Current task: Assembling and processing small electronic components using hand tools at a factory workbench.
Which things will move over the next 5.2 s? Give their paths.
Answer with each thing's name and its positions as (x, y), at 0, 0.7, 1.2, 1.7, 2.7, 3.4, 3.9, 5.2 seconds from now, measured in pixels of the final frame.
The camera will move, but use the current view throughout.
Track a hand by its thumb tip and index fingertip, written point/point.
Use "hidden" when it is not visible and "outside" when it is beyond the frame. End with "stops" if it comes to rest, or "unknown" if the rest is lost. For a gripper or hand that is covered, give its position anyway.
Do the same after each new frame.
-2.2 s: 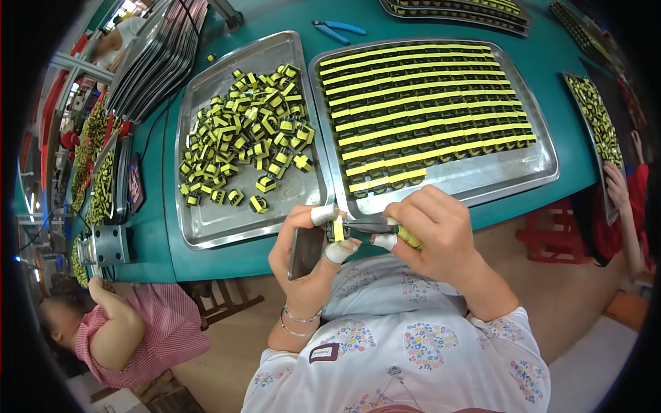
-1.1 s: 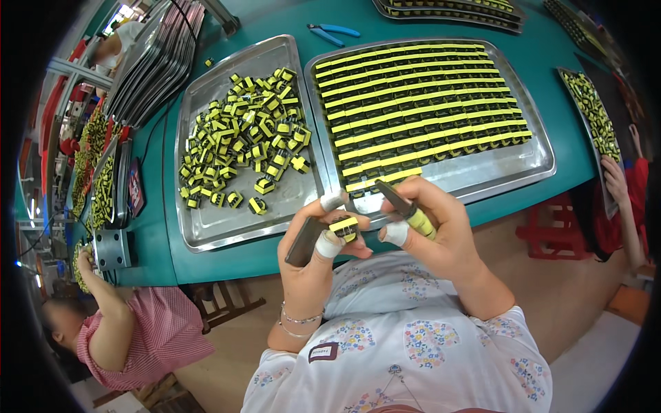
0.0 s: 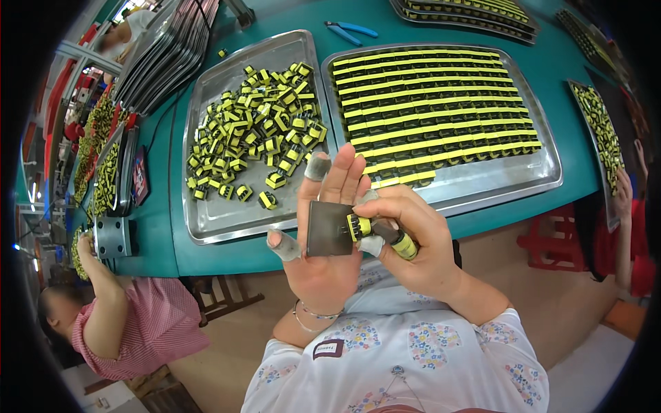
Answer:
pliers with yellow-taped red handles: (397, 239) (381, 244) (386, 233) (390, 238) (406, 237) (410, 213) (405, 257) (427, 214)
dark square plate: (329, 229) (337, 231) (343, 231) (343, 235) (360, 242) (373, 240) (349, 247) hidden
small yellow and black transformer: (358, 227) (357, 230) (358, 232) (358, 235) (370, 238) (367, 247) (364, 254) hidden
right hand: (379, 245)/(363, 212) (370, 250)/(359, 220) (378, 245)/(363, 218) (379, 246)/(362, 226) (384, 245)/(374, 228) (392, 247)/(373, 216) (380, 264)/(368, 242) (425, 212)/(398, 191)

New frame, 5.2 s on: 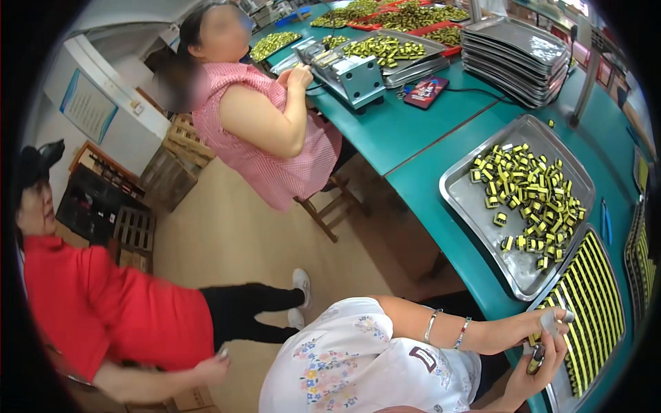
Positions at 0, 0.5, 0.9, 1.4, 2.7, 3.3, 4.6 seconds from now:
pliers with yellow-taped red handles: (537, 356) (535, 355) (535, 356) hidden (551, 360) (553, 356) (517, 368)
left hand: (553, 319)/(568, 315) (552, 316)/(558, 320) (550, 314)/(552, 324) (524, 321)/(539, 287) (516, 325)/(522, 298) (518, 304)/(523, 286) (540, 274)/(551, 266)
right hand: (534, 354)/(548, 331) (533, 349)/(542, 332) (530, 352)/(544, 329) (573, 351)/(585, 344) (547, 364)/(562, 349) (548, 359)/(562, 350) (498, 367)/(514, 356)

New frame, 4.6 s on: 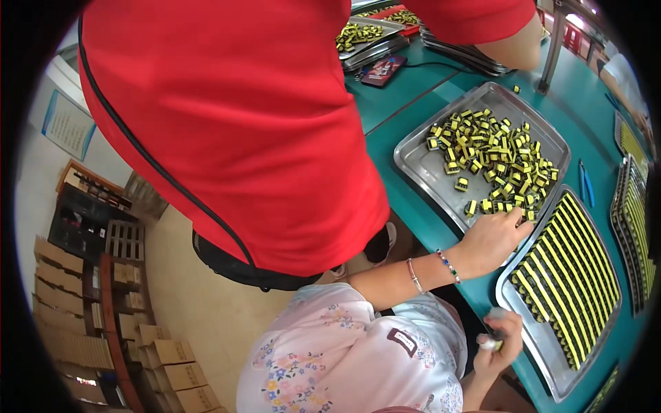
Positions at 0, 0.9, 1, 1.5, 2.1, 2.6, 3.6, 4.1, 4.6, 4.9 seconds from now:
pliers with yellow-taped red handles: (497, 339) (487, 340) (487, 340) (479, 342) (472, 338) (480, 357) (524, 331) (528, 331) (527, 327) (522, 329)
dark square plate: hidden hidden hidden hidden hidden (500, 231) (522, 276) (518, 278) (515, 275) (511, 278)
small yellow and black transformer: hidden hidden hidden hidden hidden (522, 237) (540, 297) (538, 296) stops
left hand: (512, 238)/(524, 229) (512, 236)/(525, 228) (511, 236)/(524, 228) (504, 238)/(525, 229) (500, 237)/(526, 220) (512, 240)/(527, 218) (533, 295)/(542, 278) (531, 299)/(538, 279) (527, 300)/(535, 277) (526, 303)/(534, 277)
right hand: (474, 337)/(493, 325) (462, 335)/(483, 322) (461, 336)/(482, 322) (461, 338)/(479, 324) (458, 339)/(474, 321) (466, 350)/(485, 333) (515, 333)/(536, 318) (518, 334)/(537, 322) (520, 331)/(537, 320) (514, 331)/(531, 325)

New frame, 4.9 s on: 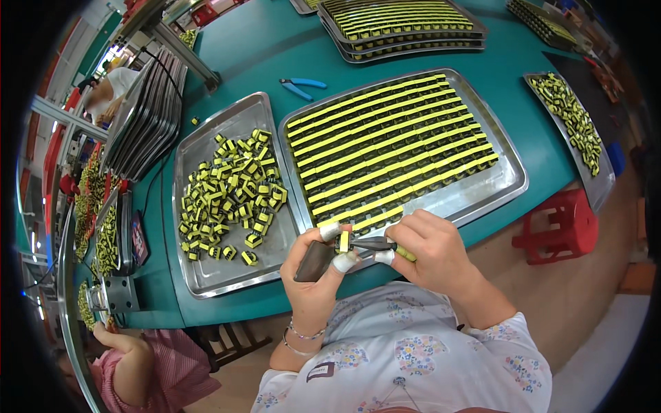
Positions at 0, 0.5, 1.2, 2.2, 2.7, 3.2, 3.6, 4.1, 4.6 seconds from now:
pliers with yellow-taped red handles: (393, 247) (397, 243) (399, 241) (380, 232) (370, 259) (359, 276) (353, 266) (370, 256) (366, 249)
dark square plate: (314, 262) (310, 262) (307, 258) (288, 260) (295, 268) (300, 272) (304, 269) (310, 275) (325, 277)
small yellow and black transformer: (344, 242) (340, 243) (337, 241) (356, 250) (330, 263) (327, 269) (324, 268) (337, 268) hidden
left hand: (352, 251)/(333, 225) (347, 254)/(330, 228) (337, 249)/(330, 229) (254, 249)/(281, 224) (246, 272)/(296, 207) (254, 286)/(301, 205) (259, 284)/(300, 207) (338, 291)/(287, 216) (366, 289)/(286, 238)
right hand: (392, 255)/(392, 238) (393, 252)/(392, 231) (390, 255)/(391, 233) (361, 253)/(350, 241) (347, 274)/(332, 251) (348, 283)/(322, 260) (342, 274)/(328, 258) (341, 278)/(335, 258) (347, 272)/(339, 252)

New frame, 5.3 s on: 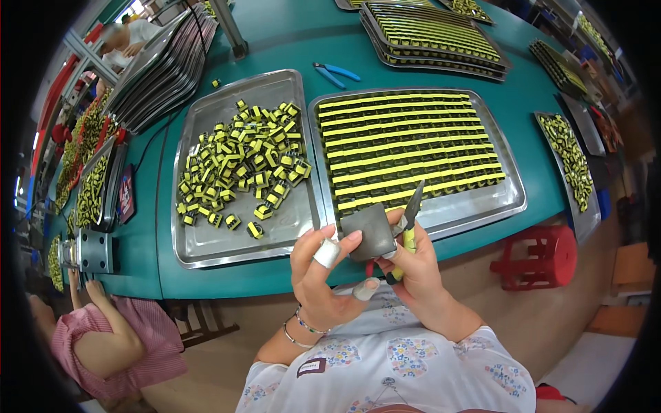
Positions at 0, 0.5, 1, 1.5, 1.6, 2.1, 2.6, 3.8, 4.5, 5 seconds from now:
pliers with yellow-taped red handles: (408, 225) (401, 228) (413, 226) (414, 233) (409, 236) (469, 211) (460, 221) (461, 208) stops
dark square plate: (368, 232) (350, 236) (347, 252) (343, 270) (344, 273) (305, 268) (291, 266) (307, 273) (296, 245) (311, 271)
small yellow and black transformer: hidden hidden hidden (385, 250) (382, 256) (331, 261) (316, 257) (331, 257) (318, 227) (329, 247)
blue-handled cutters: (332, 72) (332, 72) (332, 72) (332, 72) (332, 72) (332, 72) (332, 72) (331, 59) (419, 230) (375, 256)
left hand: (381, 275)/(342, 241) (375, 271)/(323, 208) (396, 238)/(374, 204) (382, 273)/(382, 226) (381, 274)/(383, 232) (342, 273)/(327, 243) (323, 272)/(307, 243) (345, 268)/(331, 238) (328, 236)/(317, 206) (341, 257)/(325, 224)
right hand: (382, 239)/(379, 219) (371, 247)/(374, 221) (387, 245)/(389, 212) (393, 250)/(389, 225) (391, 257)/(385, 232) (455, 214)/(465, 201) (457, 224)/(467, 215) (334, 69)/(342, 59) (410, 253)/(401, 232) (386, 263)/(369, 231)

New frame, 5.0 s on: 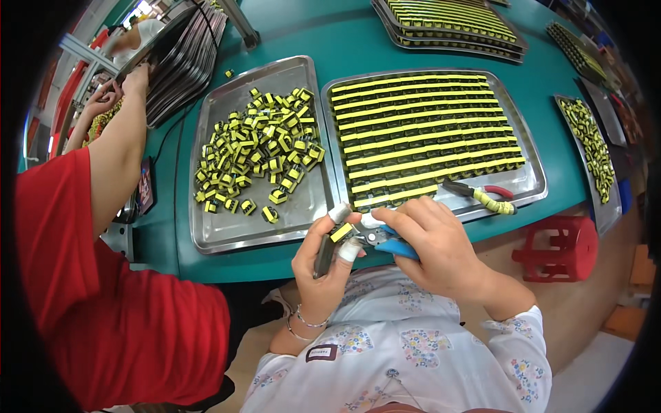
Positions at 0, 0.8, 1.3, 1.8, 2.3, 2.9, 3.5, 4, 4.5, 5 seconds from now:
dark square plate: (323, 256) (328, 263) (329, 266) (329, 267) (331, 268) (333, 267) (332, 265) stops
blue-handled cutters: (387, 242) (382, 245) (380, 247) (378, 247) stops

